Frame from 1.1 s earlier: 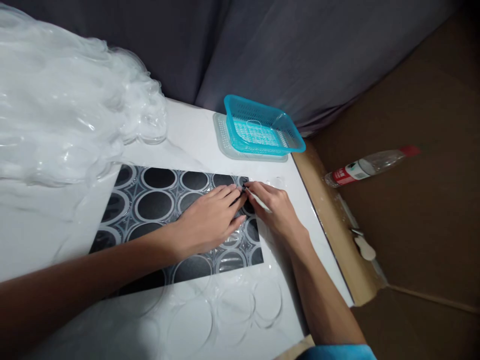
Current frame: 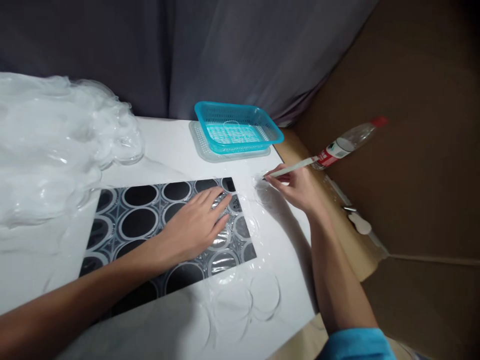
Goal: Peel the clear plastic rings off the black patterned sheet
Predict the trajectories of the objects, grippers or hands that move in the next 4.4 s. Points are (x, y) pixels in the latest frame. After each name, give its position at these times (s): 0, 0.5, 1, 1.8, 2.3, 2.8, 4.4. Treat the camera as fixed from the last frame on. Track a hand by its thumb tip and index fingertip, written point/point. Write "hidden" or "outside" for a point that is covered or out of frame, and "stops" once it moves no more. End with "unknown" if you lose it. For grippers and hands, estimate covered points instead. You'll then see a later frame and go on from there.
white pen-style craft knife: (291, 168) (257, 173) (254, 174) (233, 200) (268, 164) (276, 112) (234, 232)
clear plastic ring: hidden (237, 195) (237, 195) (243, 180) (246, 172) (254, 115) hidden
left hand: (229, 216)/(233, 196) (228, 217)/(233, 197) (228, 217)/(233, 197) (230, 218)/(229, 203) (231, 217)/(232, 199) (229, 212)/(234, 203) (233, 276)/(233, 240)
right hand: (267, 176)/(269, 177) (237, 183)/(236, 188) (235, 186)/(234, 191) (240, 194)/(232, 196) (258, 162)/(253, 164) (253, 114)/(254, 118) (222, 228)/(210, 232)

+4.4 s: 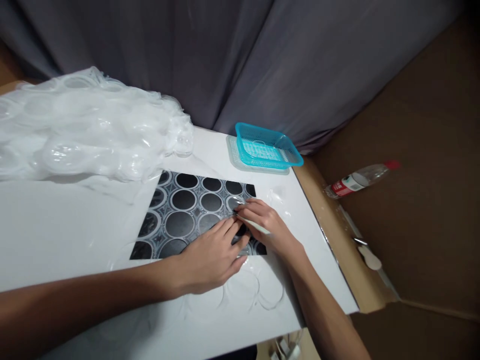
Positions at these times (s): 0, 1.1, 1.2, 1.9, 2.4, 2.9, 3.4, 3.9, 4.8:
white pen-style craft knife: (253, 224) (275, 204) (276, 205) (297, 186) (306, 191) (264, 202) (264, 206) (254, 227) (291, 149)
clear plastic ring: hidden hidden hidden (235, 204) (235, 204) (235, 204) (235, 204) (235, 204) (262, 143)
right hand: (244, 219)/(234, 220) (254, 209)/(251, 211) (252, 212)/(248, 214) (274, 177)/(274, 179) (281, 194)/(282, 197) (243, 210)/(241, 213) (243, 212)/(241, 214) (242, 220)/(235, 221) (271, 142)/(267, 143)

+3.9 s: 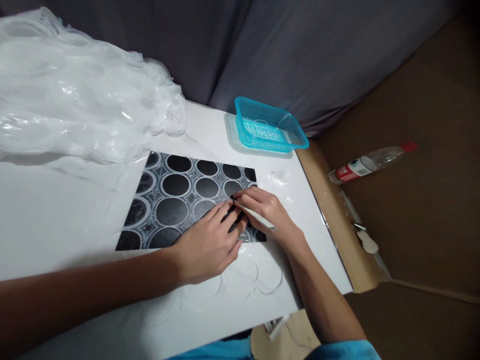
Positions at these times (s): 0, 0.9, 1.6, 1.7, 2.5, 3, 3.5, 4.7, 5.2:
white pen-style craft knife: (253, 214) (300, 126) (288, 185) (285, 185) (278, 207) (281, 206) (314, 184) (289, 198) (286, 201)
clear plastic ring: (233, 189) (266, 118) hidden hidden hidden hidden hidden hidden hidden
right hand: (241, 207)/(233, 207) (277, 117)/(272, 119) (259, 192)/(258, 194) (260, 193)/(259, 195) (257, 201)/(253, 204) (265, 193)/(260, 192) (297, 174)/(296, 173) (263, 200)/(262, 202) (261, 199)/(260, 203)

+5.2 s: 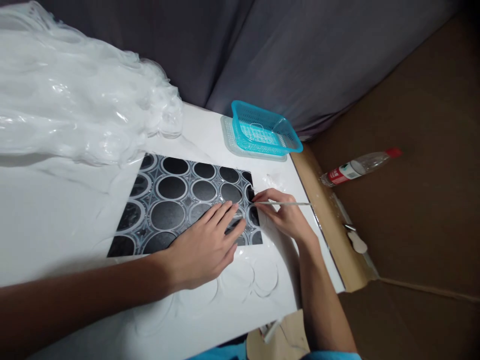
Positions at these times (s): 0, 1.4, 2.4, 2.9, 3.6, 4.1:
white pen-style craft knife: (281, 203) (345, 118) (271, 225) (271, 225) (261, 259) (307, 181)
clear plastic ring: (253, 196) (311, 110) hidden hidden hidden hidden
clear plastic disc: hidden hidden (231, 216) (231, 216) (231, 214) (277, 159)
left hand: (238, 246)/(245, 221) (237, 245)/(246, 220) (235, 264)/(242, 249) (233, 259)/(240, 243) (231, 258)/(234, 240) (233, 253)/(243, 238)
right hand: (258, 202)/(256, 205) (308, 113)/(306, 116) (238, 230)/(238, 229) (239, 229)/(239, 230) (240, 236)/(231, 235) (277, 164)/(275, 166)

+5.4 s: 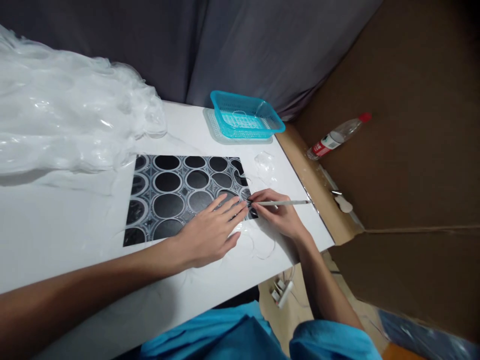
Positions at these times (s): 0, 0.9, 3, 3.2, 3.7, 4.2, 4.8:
white pen-style craft knife: (280, 203) (280, 204) hidden (293, 167) (259, 199) (260, 198) (252, 228)
left hand: (242, 234)/(249, 210) (242, 236)/(248, 211) (242, 234)/(249, 211) (240, 239)/(249, 221) (233, 238)/(240, 217) (234, 238)/(239, 218) (234, 240)/(236, 222)

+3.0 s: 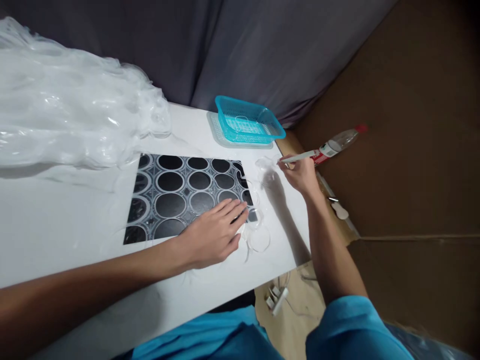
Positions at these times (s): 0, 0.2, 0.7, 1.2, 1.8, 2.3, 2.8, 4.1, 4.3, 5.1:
white pen-style craft knife: hidden (294, 172) (260, 202) (261, 202) (252, 231) (257, 185) (279, 138) (276, 197) (276, 196) (266, 210)
clear plastic ring: hidden hidden (227, 201) (227, 201) (227, 201) (229, 192) (252, 133) hidden hidden hidden
left hand: (242, 236)/(249, 214) (240, 241)/(250, 224) (234, 240)/(241, 219) (234, 241)/(239, 221) (235, 242)/(237, 224) (234, 242)/(244, 220) (234, 243)/(249, 218) (241, 237)/(250, 216) stops

